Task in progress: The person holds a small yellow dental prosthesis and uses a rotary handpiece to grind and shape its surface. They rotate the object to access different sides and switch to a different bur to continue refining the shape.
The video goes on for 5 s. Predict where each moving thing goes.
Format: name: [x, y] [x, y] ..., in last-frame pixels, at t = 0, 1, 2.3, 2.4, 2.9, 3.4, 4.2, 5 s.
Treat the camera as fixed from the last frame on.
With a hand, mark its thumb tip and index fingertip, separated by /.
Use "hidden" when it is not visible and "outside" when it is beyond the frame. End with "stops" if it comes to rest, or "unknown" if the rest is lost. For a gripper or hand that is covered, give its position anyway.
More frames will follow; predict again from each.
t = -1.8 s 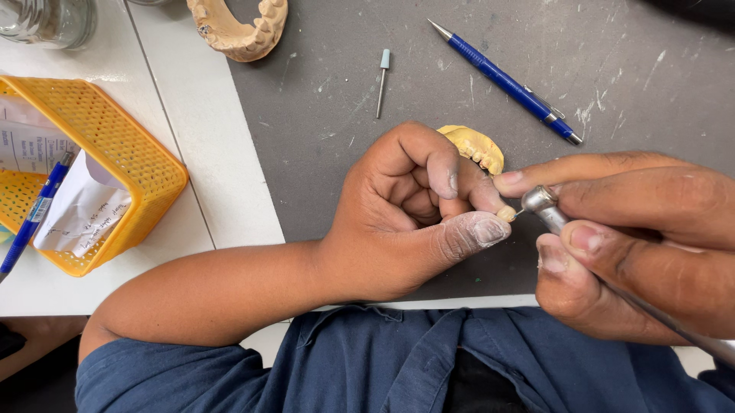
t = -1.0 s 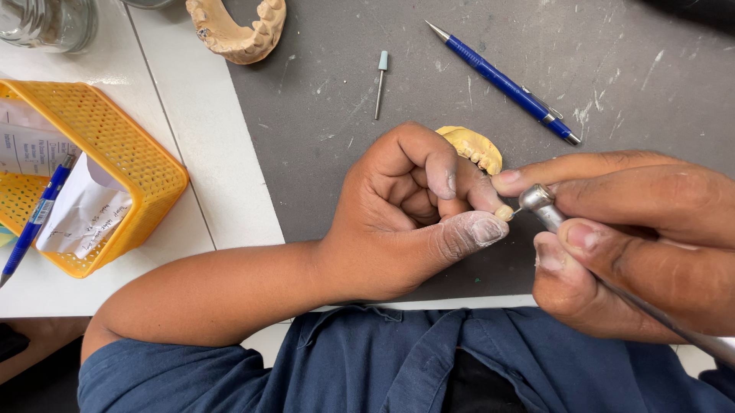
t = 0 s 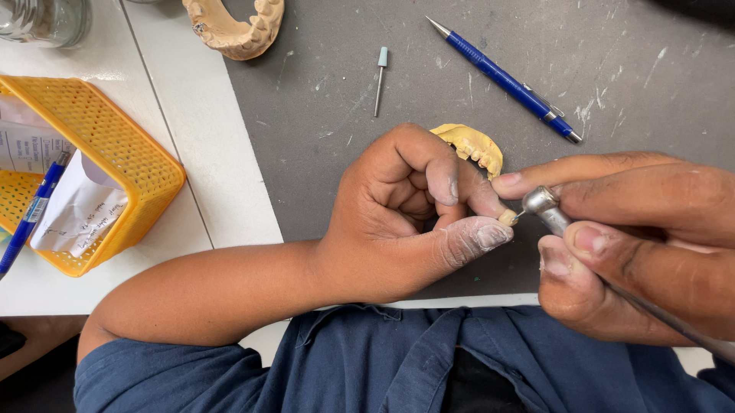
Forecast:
small yellow dental crown: [508, 218] [510, 221] [510, 221] [509, 221] [509, 219] [506, 257] [499, 276] [485, 177]
silver angled dental handpiece: [614, 288] [613, 289] [615, 290] [614, 290] [618, 296] [683, 301] outside hidden
left hand: [484, 231]/[442, 201] [486, 232]/[443, 204] [485, 233]/[444, 202] [488, 233]/[446, 201] [487, 233]/[446, 201] [479, 272]/[469, 212] [478, 292]/[465, 244] [469, 192]/[474, 141]
right hand: [549, 245]/[577, 238] [543, 247]/[570, 231] [549, 245]/[575, 227] [547, 243]/[574, 226] [550, 252]/[578, 235] [628, 282]/[658, 248] outside outside

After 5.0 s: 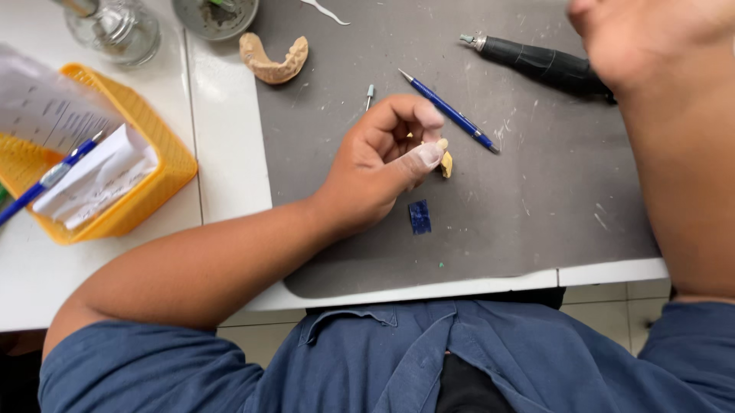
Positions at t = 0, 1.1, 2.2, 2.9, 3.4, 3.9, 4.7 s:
small yellow dental crown: [442, 145] [456, 163] [464, 191] [465, 195] [466, 178] [452, 158] [457, 155]
black rotary handpiece with green bur: [542, 64] [542, 64] [542, 64] [542, 64] [542, 64] [526, 96] [497, 152]
left hand: [434, 154]/[435, 124] [448, 165]/[464, 79] [451, 185]/[463, 117] [449, 191]/[463, 128] [454, 184]/[449, 122] [445, 167]/[438, 118] [443, 163]/[445, 135]
right hand: outside [469, 162]/[468, 129] [468, 204]/[473, 175] [468, 211]/[476, 183] [475, 177]/[478, 153] unknown

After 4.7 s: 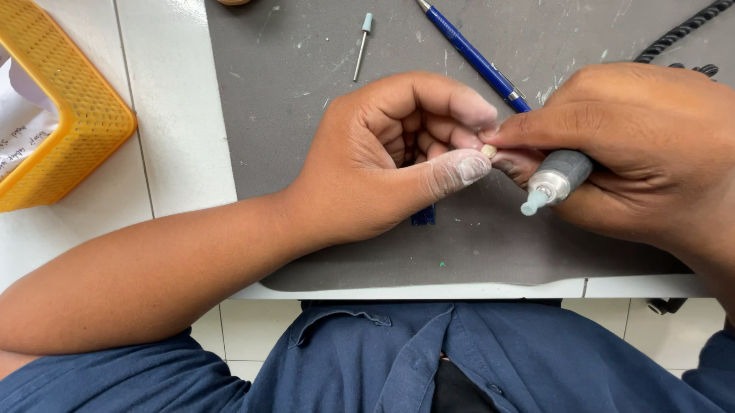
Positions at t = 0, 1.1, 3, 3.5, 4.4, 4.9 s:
small yellow dental crown: [488, 150] [481, 175] hidden hidden hidden hidden
black rotary handpiece with green bur: [571, 166] [557, 192] hidden hidden [591, 150] [588, 228]
left hand: [472, 163]/[477, 122] [471, 192]/[463, 180] [476, 159]/[462, 145] [475, 152]/[467, 136] [462, 179]/[463, 132] [468, 189]/[474, 146]
right hand: [498, 172]/[501, 134] [503, 190]/[514, 149] unknown

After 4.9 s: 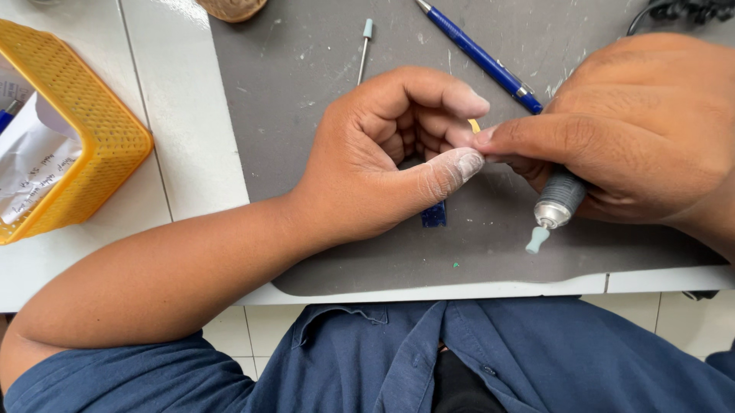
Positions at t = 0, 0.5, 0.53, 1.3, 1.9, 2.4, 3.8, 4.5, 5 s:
small yellow dental crown: hidden [488, 161] [487, 162] [483, 180] [479, 180] [477, 179] [476, 175] [477, 177] [476, 183]
black rotary handpiece with green bur: [567, 186] [589, 155] [590, 147] [558, 155] [549, 158] [546, 158] [556, 159] [548, 157] [562, 158]
left hand: [465, 164]/[469, 121] [469, 180]/[471, 101] [468, 181]/[469, 100] [467, 199]/[464, 126] [463, 200]/[463, 126] [461, 194]/[460, 124] [455, 194]/[448, 125] [457, 193]/[453, 131] [457, 191]/[453, 139]
right hand: [502, 176]/[487, 139] [513, 194]/[546, 139] [507, 197]/[553, 137] [490, 220]/[563, 135] [488, 221]/[564, 138] [489, 222]/[567, 138] [495, 222]/[571, 142] [493, 230]/[563, 142] [497, 216]/[562, 145]

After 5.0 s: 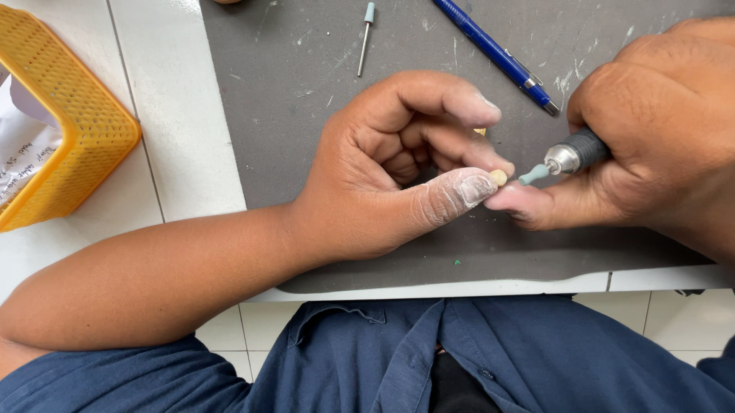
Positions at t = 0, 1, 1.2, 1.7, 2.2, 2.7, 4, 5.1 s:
black rotary handpiece with green bur: [591, 146] [573, 158] [573, 155] [571, 153] [577, 155] [618, 202] [621, 212] [606, 199]
left hand: [476, 185]/[474, 127] [481, 192]/[484, 129] [477, 188]/[481, 129] [478, 185]/[476, 130] [475, 182]/[471, 122] [478, 181]/[471, 112] [486, 186]/[491, 155] [477, 179]/[494, 124]
right hand: [515, 207]/[592, 131] [502, 205]/[595, 137] [510, 205]/[598, 136] [512, 205]/[596, 141] [511, 199]/[600, 136] [531, 186]/[549, 137] [532, 211]/[517, 169] [528, 204]/[510, 154]

